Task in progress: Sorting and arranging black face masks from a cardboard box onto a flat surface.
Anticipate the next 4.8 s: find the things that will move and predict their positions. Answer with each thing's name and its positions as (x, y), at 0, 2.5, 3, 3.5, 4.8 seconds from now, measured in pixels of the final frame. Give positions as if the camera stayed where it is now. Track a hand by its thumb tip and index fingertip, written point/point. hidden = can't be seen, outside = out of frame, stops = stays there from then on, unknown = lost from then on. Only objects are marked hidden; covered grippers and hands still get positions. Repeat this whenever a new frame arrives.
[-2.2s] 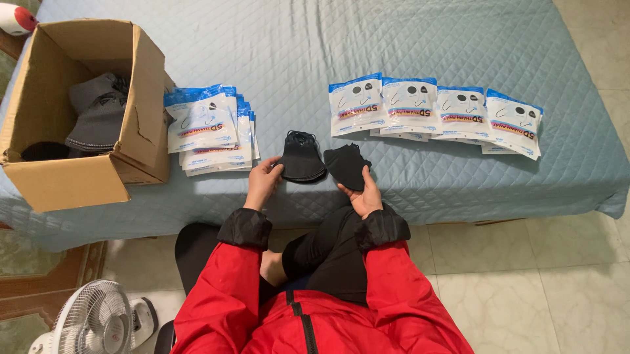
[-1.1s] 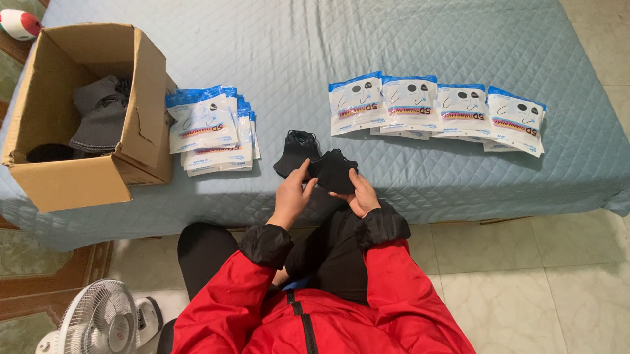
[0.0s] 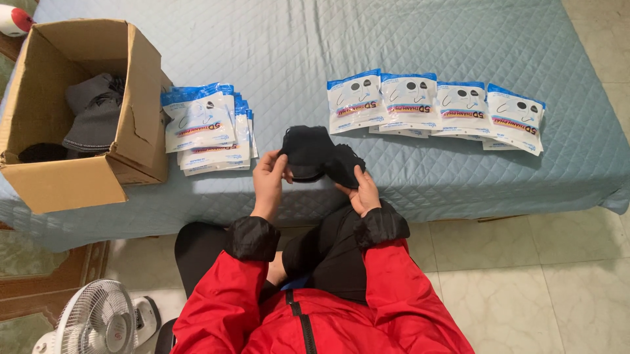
black face mask: hidden hidden hidden (332, 173) (300, 157)
right hand: (356, 165)/(350, 163) (362, 163)/(356, 163) (358, 166)/(341, 167) (352, 170)/(338, 169) (367, 164)/(357, 163)

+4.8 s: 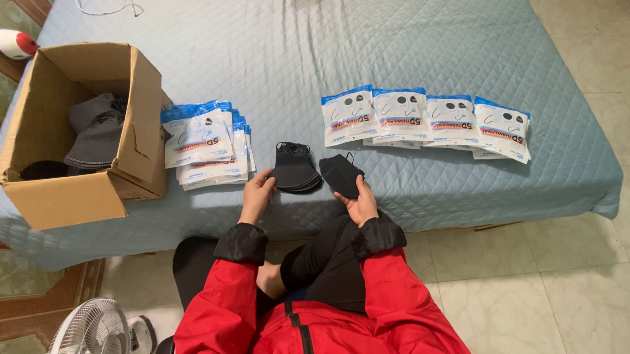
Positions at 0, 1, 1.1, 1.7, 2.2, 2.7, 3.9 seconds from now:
small bunch of black face masks: (341, 176) (338, 177) (336, 177) (330, 181) (329, 181) (327, 181) (339, 174)
black face mask: hidden hidden hidden hidden hidden (320, 179) (294, 170)
left hand: (273, 179)/(273, 169) (274, 178)/(275, 171) (274, 178)/(274, 170) (303, 184)/(299, 167) (311, 190)/(305, 172) (300, 187)/(301, 183) (275, 179)/(274, 171)
right hand: (359, 173)/(350, 173) (357, 174)/(345, 173) (356, 174)/(345, 172) (348, 178)/(338, 176) (345, 177)/(336, 179) (345, 178)/(337, 179) (360, 174)/(350, 173)

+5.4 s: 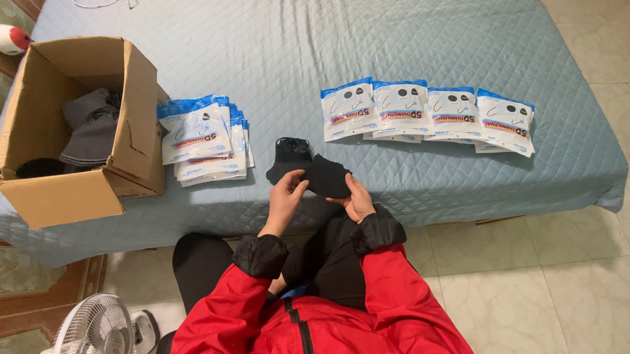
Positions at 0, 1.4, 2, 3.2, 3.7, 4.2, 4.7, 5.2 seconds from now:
stack of black face masks: (290, 158) (290, 158) (290, 158) (266, 163) (241, 190) (197, 248) (191, 248) (201, 243)
small bunch of black face masks: (331, 177) (333, 176) (307, 165) hidden hidden hidden hidden hidden
left hand: (306, 182)/(302, 172) (278, 172)/(275, 164) (287, 166)/(288, 158) (292, 178)/(271, 152) (260, 191)/(255, 171) (255, 240)/(256, 209) (228, 242)/(232, 229) (233, 240)/(236, 229)
right hand: (347, 173)/(336, 171) (351, 171)/(340, 170) (346, 176)/(334, 171) (293, 179)/(304, 165) (287, 183)/(289, 179) (248, 227)/(250, 227) (206, 169)/(205, 161) (206, 152)/(201, 143)

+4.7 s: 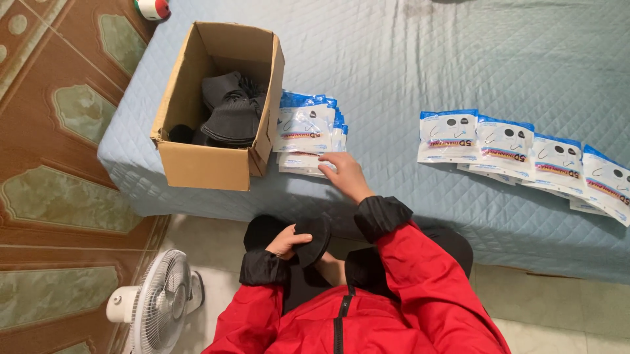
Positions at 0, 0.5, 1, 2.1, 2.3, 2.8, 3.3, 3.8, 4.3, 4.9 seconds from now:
stack of black face masks: (312, 241) (315, 239) (314, 240) (347, 253) (345, 255) (350, 260) (355, 259) (358, 251) hidden hidden
white and blue mask pouch: (304, 126) (305, 123) (363, 144) (388, 217) (387, 218) (390, 223) (393, 222) (392, 220) (364, 229) (372, 227)
left hand: (314, 236)/(316, 225) (317, 236)/(318, 226) (315, 237)/(317, 226) (343, 246)/(344, 220) (342, 246)/(343, 224) (346, 237)/(348, 228) (351, 234)/(352, 241) (350, 243)/(345, 229) (353, 243)/(347, 220) (364, 237)/(362, 219)
right hand: (319, 168)/(318, 160) (308, 148)/(305, 140) (372, 159)/(371, 157) (367, 231)/(371, 237) (361, 235)/(365, 241) (356, 239)/(359, 244) (357, 239)/(359, 245) (364, 236)/(363, 222) (345, 254)/(340, 235) (361, 247)/(356, 231)

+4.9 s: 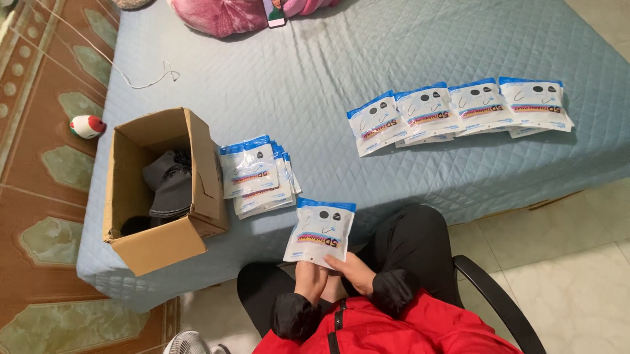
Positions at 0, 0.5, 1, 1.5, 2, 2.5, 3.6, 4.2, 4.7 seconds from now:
white and blue mask pouch: (321, 233) (341, 215) (349, 208) (486, 110) (526, 104) stops
thick bunch of black face masks: (173, 195) (173, 195) (173, 195) (173, 195) (173, 195) (173, 195) (187, 193) (153, 174) (334, 194)
left hand: (323, 244)/(320, 228) (309, 243)/(309, 235) (345, 240)/(338, 229) (316, 253)/(315, 246) (306, 255)/(307, 250) (292, 251)/(292, 240) (182, 200)/(167, 200) (146, 183)/(134, 181) (324, 208)/(318, 196)
right hand: (327, 254)/(323, 242) (350, 240)/(341, 235) (361, 221)/(354, 220) (485, 129)/(482, 127) (511, 138)/(512, 136) (320, 200)/(320, 185) (314, 207)/(316, 184) (314, 208)/(316, 184) (341, 204)/(337, 189)

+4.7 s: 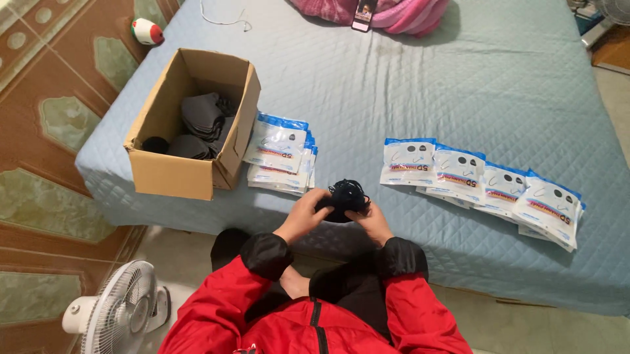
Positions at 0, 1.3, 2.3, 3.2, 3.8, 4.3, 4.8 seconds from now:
thick bunch of black face masks: (343, 202) (386, 220) (396, 220) (385, 220) stops
black face mask: hidden hidden (371, 187) (352, 200) (358, 194) stops
left hand: (331, 210)/(331, 196) (370, 215)/(362, 199) (346, 193)/(345, 187) (333, 200)/(335, 193) (356, 203)/(354, 193) (364, 213)/(361, 203) (358, 203)/(356, 200)
right hand: (345, 213)/(348, 198) (395, 217)/(379, 220) (399, 219)/(388, 218) (399, 224)/(384, 222) (391, 223)/(379, 223) (390, 223)/(382, 225) (389, 225)/(385, 227)

